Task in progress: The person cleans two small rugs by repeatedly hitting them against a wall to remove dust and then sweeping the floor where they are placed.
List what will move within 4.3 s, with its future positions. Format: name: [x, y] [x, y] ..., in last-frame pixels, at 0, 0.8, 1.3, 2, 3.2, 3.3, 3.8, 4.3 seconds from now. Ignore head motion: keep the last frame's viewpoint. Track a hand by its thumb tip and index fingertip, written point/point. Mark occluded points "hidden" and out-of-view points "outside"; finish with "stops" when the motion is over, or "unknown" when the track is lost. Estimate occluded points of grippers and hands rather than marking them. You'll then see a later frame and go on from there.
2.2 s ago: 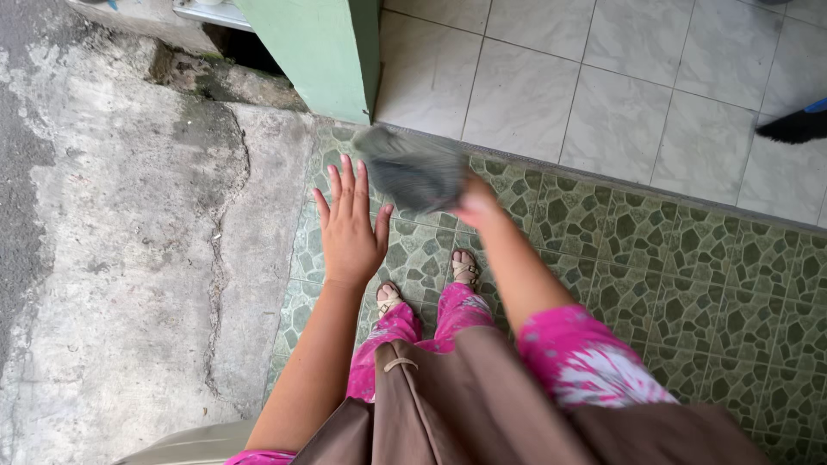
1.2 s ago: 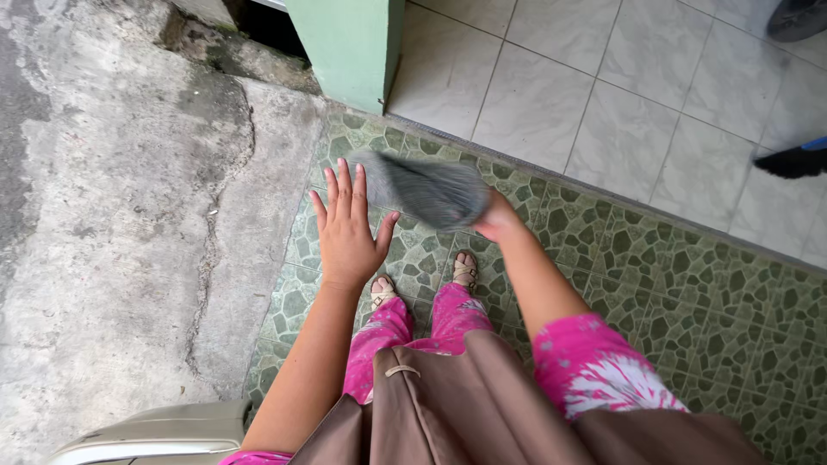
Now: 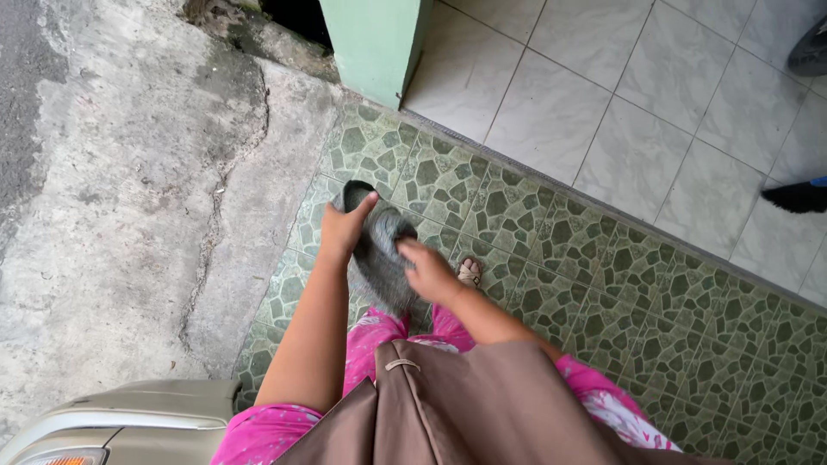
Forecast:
gray woven oval rug: [381, 252] [417, 232] [370, 233] [245, 332] [304, 224] [404, 27] [260, 294] [405, 7]
left hand: [373, 199]/[329, 205] [388, 227]/[411, 220] [431, 300]/[444, 298] [257, 244]/[201, 228] [364, 192]/[303, 169] [354, 192]/[299, 172] [305, 215]/[244, 195] [316, 218]/[258, 183]
right hand: [407, 265]/[395, 241] [419, 263]/[451, 184] [423, 247]/[420, 252] [339, 345]/[311, 354] [380, 141]/[376, 126] [456, 24]/[460, 5] [302, 337]/[307, 313] outside

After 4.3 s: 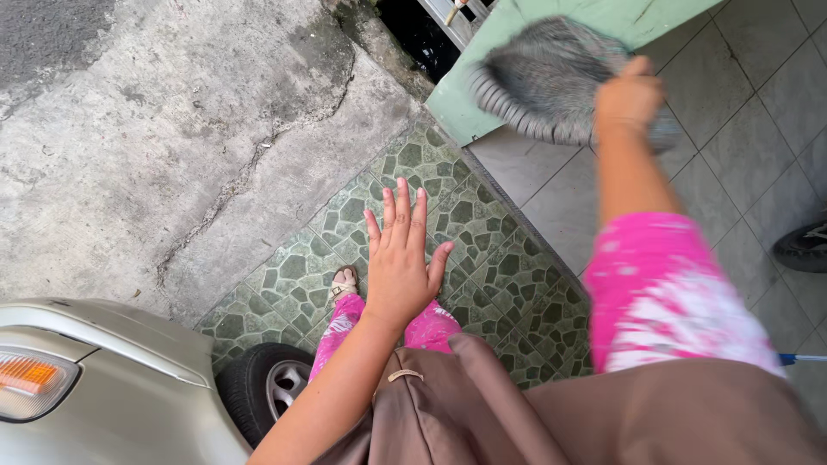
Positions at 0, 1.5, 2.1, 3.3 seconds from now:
gray woven oval rug: [549, 84] [349, 215] [545, 87] [588, 125]
left hand: [446, 240]/[412, 189] [427, 235]/[395, 183] [451, 235]/[420, 179] [376, 223]/[342, 178]
right hand: [608, 91]/[615, 81] [358, 280]/[355, 260] [590, 116]/[592, 112] [659, 135]/[664, 135]

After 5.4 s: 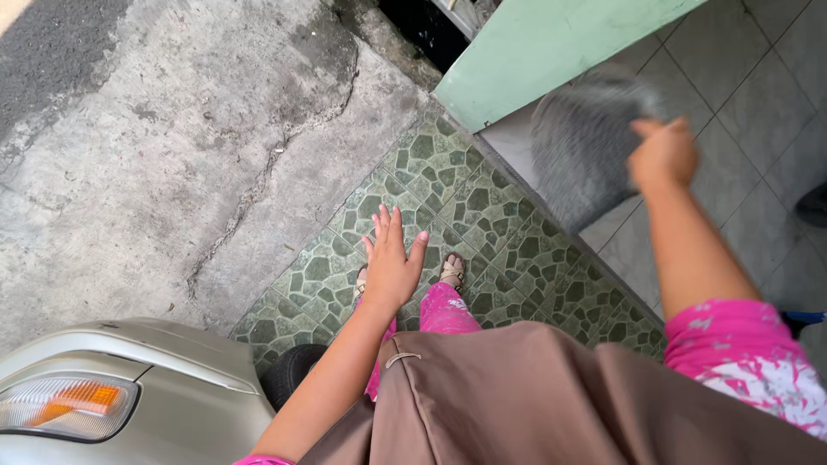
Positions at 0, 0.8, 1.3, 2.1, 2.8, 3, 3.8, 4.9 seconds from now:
gray woven oval rug: [588, 145] [372, 238] [393, 125] [252, 177] [459, 58] [365, 92] [461, 98] [407, 122]
left hand: [426, 233]/[393, 204] [339, 213]/[334, 201] [376, 210]/[395, 171] [274, 265]/[272, 238] [379, 141]/[365, 93] [337, 114]/[312, 65] [359, 127]/[342, 72] [348, 129]/[329, 76]
right hand: [653, 146]/[644, 124] [446, 314]/[434, 312] [464, 132]/[454, 131] [257, 213]/[264, 171] [528, 46]/[521, 39] [349, 148]/[347, 134] [502, 104]/[499, 99] [412, 160]/[411, 157]

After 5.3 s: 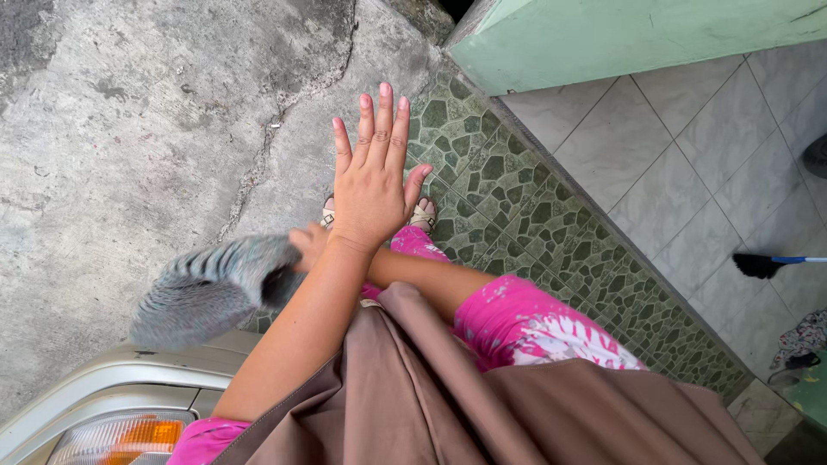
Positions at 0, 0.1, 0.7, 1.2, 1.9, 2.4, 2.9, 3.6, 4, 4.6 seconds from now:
gray woven oval rug: [213, 287] [269, 242] [476, 151] [255, 275] [316, 205] [573, 62] [424, 137] [711, 98] [448, 150] [325, 130]
left hand: [427, 164]/[397, 99] [429, 167]/[401, 102] [417, 179]/[390, 119] [433, 178]/[406, 113] [410, 166]/[375, 106] [430, 184]/[401, 121] [428, 173]/[397, 109] [420, 166]/[379, 104] [354, 140]/[341, 140] [340, 187]/[335, 166]
right hand: [302, 259]/[308, 236] [392, 183]/[396, 169] [473, 193]/[466, 181] [359, 204]/[358, 191] [364, 225]/[356, 210] [632, 106]/[642, 86] [405, 201]/[416, 184] [769, 138]/[795, 139] [453, 181]/[458, 165] [441, 230]/[432, 205]

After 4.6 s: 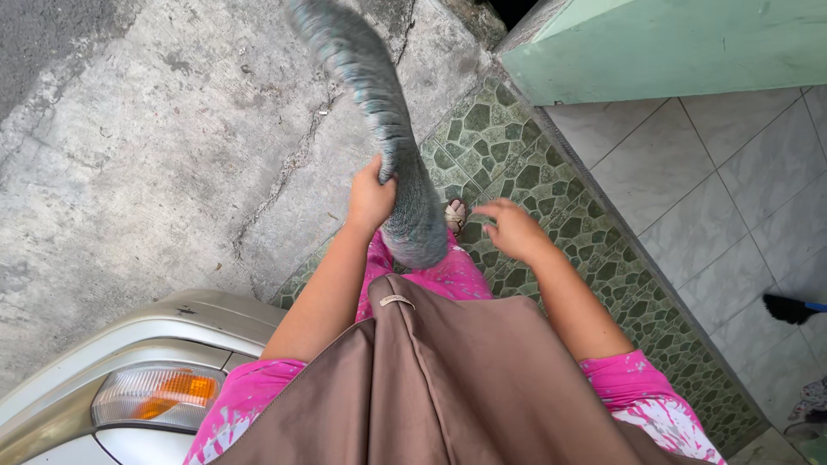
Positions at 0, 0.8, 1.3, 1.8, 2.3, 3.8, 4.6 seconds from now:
gray woven oval rug: [385, 123] [402, 152] [327, 229] [492, 117] [361, 160] [492, 121] [636, 56]
left hand: [392, 178]/[390, 158] [395, 167]/[389, 125] [433, 159]/[420, 110] [460, 171]/[445, 119] [465, 171]/[448, 118] [453, 158]/[431, 104] [464, 170]/[441, 119]
right hand: [484, 231]/[477, 205] [363, 259]/[363, 256] [422, 171]/[420, 167] [454, 173]/[457, 174] [493, 139]/[490, 132] [476, 170]/[477, 165] [674, 102]/[689, 93]

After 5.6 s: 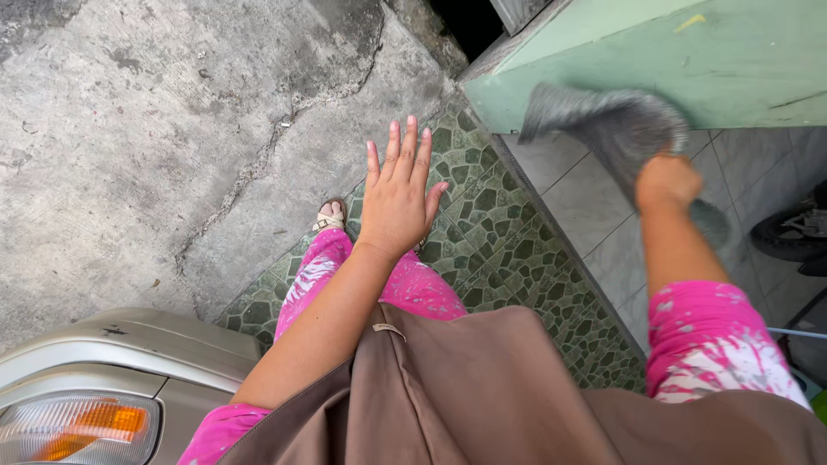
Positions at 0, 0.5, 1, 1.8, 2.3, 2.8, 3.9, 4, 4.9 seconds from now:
gray woven oval rug: [623, 132] [233, 162] [634, 132] [471, 201] [440, 180] [455, 133] [463, 201] [460, 207] [432, 227]
left hand: [445, 186]/[426, 129] [469, 188]/[455, 130] [473, 184]/[455, 127] [437, 182]/[437, 165] [442, 261]/[469, 252] [362, 150]/[379, 159] [452, 234]/[451, 203] [427, 232]/[428, 203] [445, 246]/[449, 215]
right hand: [655, 168]/[667, 163] [337, 240]/[332, 218] [699, 157]/[697, 151] [511, 239]/[510, 231] [479, 174]/[471, 167] [470, 232]/[465, 225] [478, 229]/[478, 207] [489, 229]/[492, 205] [444, 232]/[451, 197]

